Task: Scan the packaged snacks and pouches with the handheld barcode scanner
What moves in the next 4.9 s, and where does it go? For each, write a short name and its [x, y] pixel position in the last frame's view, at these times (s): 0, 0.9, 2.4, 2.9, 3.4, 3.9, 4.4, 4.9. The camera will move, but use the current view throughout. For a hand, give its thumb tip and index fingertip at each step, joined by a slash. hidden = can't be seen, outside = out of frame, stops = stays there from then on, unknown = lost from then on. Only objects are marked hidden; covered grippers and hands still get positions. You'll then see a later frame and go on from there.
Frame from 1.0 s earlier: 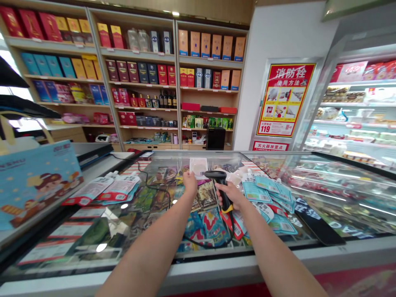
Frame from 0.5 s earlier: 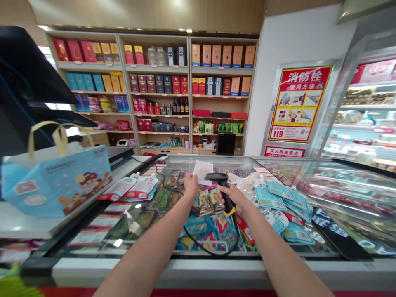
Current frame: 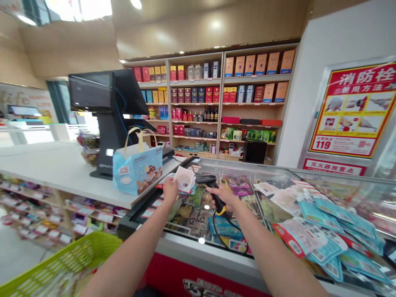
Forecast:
black and yellow barcode scanner: [214, 191] [208, 186] [274, 189] [273, 190] [257, 187] [213, 191] [192, 194] [195, 195]
flat white packet: [213, 183] [153, 202] [159, 199] stops
flat white packet: hidden hidden [251, 168] [250, 168] [232, 168] [188, 181] [163, 200] [164, 202]
right hand: [204, 189]/[210, 190] [200, 186]/[205, 186] [265, 184]/[269, 190] [263, 186]/[267, 192] [248, 184]/[252, 189] [204, 189]/[209, 191] [182, 195]/[189, 196] [186, 195]/[191, 196]

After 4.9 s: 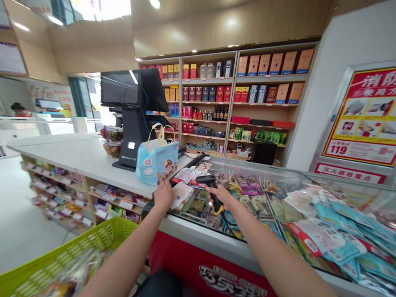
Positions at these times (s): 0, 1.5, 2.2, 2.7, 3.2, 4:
black and yellow barcode scanner: [212, 189] [294, 185] [287, 191] [286, 192] [271, 189] [222, 183]
flat white packet: [181, 193] [178, 186] [178, 186] [178, 186] [178, 186] hidden
flat white packet: hidden [276, 182] [254, 175] [255, 176] [238, 176] [187, 187]
left hand: [170, 190]/[171, 186] [277, 185]/[273, 185] [250, 173]/[247, 174] [251, 173]/[248, 175] [234, 169]/[230, 168] [189, 176]/[187, 171]
right hand: [203, 188]/[208, 189] [286, 180]/[288, 185] [278, 187]/[282, 193] [277, 188]/[282, 194] [262, 185]/[266, 189] [215, 182]/[219, 184]

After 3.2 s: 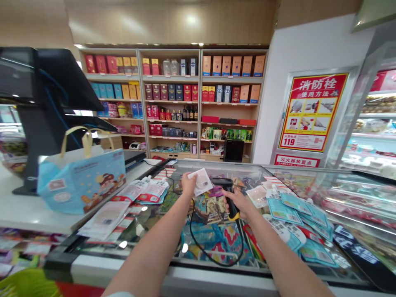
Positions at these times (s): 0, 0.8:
black and yellow barcode scanner: [229, 194] [176, 197]
flat white packet: [200, 181] [138, 206]
left hand: [196, 175]/[192, 174] [140, 192]/[137, 186]
right hand: [220, 191]/[225, 195] [165, 197]/[173, 198]

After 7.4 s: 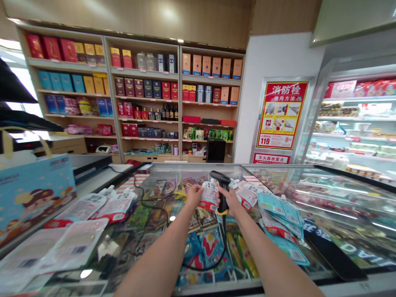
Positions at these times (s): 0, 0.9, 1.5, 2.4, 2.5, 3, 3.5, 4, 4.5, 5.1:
black and yellow barcode scanner: [223, 188] [220, 190] [216, 200] [174, 202] [165, 204] [153, 207] [204, 191] [230, 187] [228, 192] [223, 199]
red and white spouted pouch: [209, 196] [191, 179] [184, 181] [129, 193] [112, 198] [101, 206] stops
blue spouted pouch: hidden hidden [233, 203] [233, 203] [233, 203] [233, 203] [233, 203] [219, 190] [201, 179] [192, 179]
left hand: [203, 187]/[201, 189] [189, 177]/[190, 180] [182, 176]/[183, 179] [135, 184]/[134, 187] [122, 189]/[120, 192] [102, 195]/[105, 190] [197, 197]/[195, 196] [222, 208]/[220, 204] [193, 183]/[194, 184] [186, 184]/[187, 183]
right hand: [217, 184]/[218, 186] [214, 188]/[217, 190] [208, 200]/[213, 204] [164, 201]/[171, 203] [153, 204]/[162, 205] [139, 206]/[148, 206] [195, 189]/[199, 194] [222, 183]/[225, 188] [220, 188]/[222, 191] [213, 199]/[220, 203]

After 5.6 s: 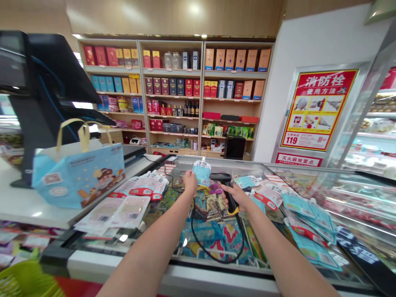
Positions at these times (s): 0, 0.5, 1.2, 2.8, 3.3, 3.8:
black and yellow barcode scanner: [227, 188] [177, 189] [208, 187] [249, 194] [243, 195] [203, 190]
blue spouted pouch: [202, 172] [147, 179] [131, 192] stops
blue spouted pouch: [257, 205] [257, 205] [257, 205] [220, 174] [217, 174] hidden
left hand: [194, 174]/[195, 172] [138, 178]/[141, 175] [190, 181]/[191, 180] [210, 173]/[210, 177] [208, 176]/[209, 177] unknown
right hand: [218, 185]/[222, 189] [166, 189]/[173, 189] [199, 186]/[204, 189] [240, 192]/[244, 194] [235, 193]/[238, 196] [195, 187]/[198, 189]

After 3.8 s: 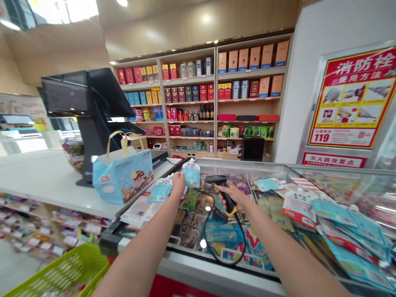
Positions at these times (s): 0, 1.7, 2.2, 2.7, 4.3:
black and yellow barcode scanner: [223, 191] [274, 189] [274, 186] [269, 195] [207, 192]
blue spouted pouch: [269, 184] [269, 184] [250, 178] [231, 173] hidden
right hand: [215, 188]/[219, 190] [264, 183]/[267, 188] [264, 180]/[268, 186] [259, 192]/[264, 194] [198, 191]/[204, 193]

